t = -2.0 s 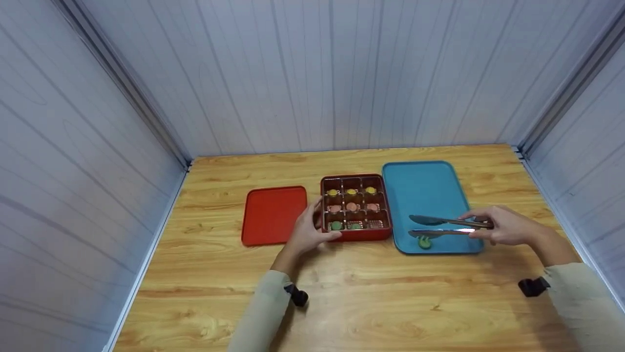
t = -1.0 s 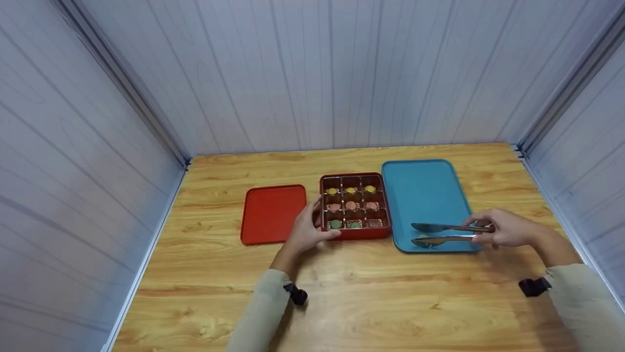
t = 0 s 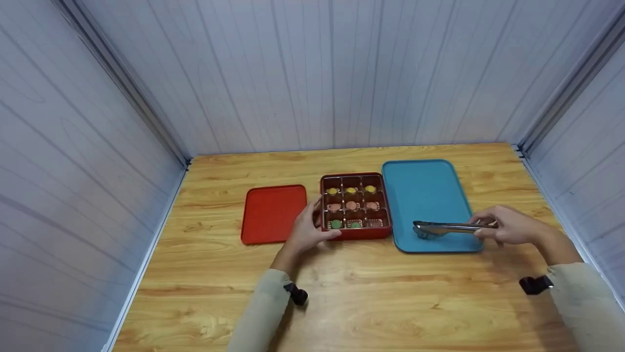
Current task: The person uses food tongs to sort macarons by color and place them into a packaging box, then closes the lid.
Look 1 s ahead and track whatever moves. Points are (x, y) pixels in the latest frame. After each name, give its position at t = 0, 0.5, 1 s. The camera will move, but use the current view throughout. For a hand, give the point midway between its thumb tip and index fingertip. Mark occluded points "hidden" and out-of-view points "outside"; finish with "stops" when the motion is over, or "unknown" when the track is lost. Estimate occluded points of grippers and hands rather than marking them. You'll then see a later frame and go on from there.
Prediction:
metal food tongs: (455, 228) (457, 218) (445, 207)
right hand: (467, 230) (469, 220) (456, 210)

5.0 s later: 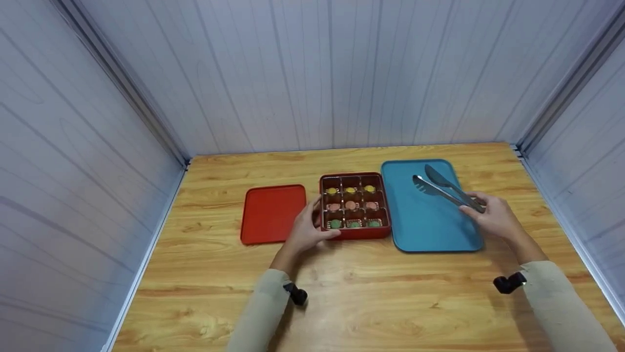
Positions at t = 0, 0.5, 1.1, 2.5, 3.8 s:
metal food tongs: (449, 192) (478, 190) (495, 193) (491, 201) (496, 208)
left hand: (328, 210) (328, 210) (328, 210) (328, 210) (284, 184)
right hand: (457, 200) (484, 200) (499, 201) (493, 208) (416, 170)

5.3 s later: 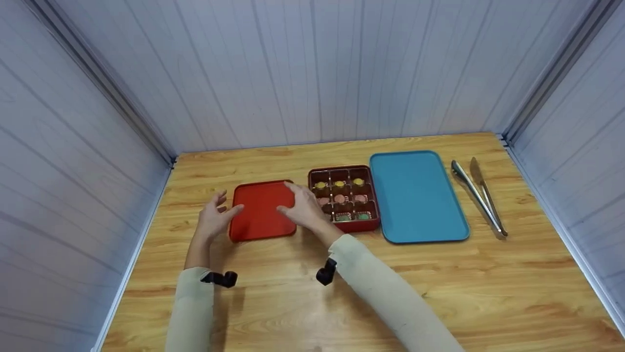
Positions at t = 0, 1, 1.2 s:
right hand: (278, 192) (273, 204) (274, 201)

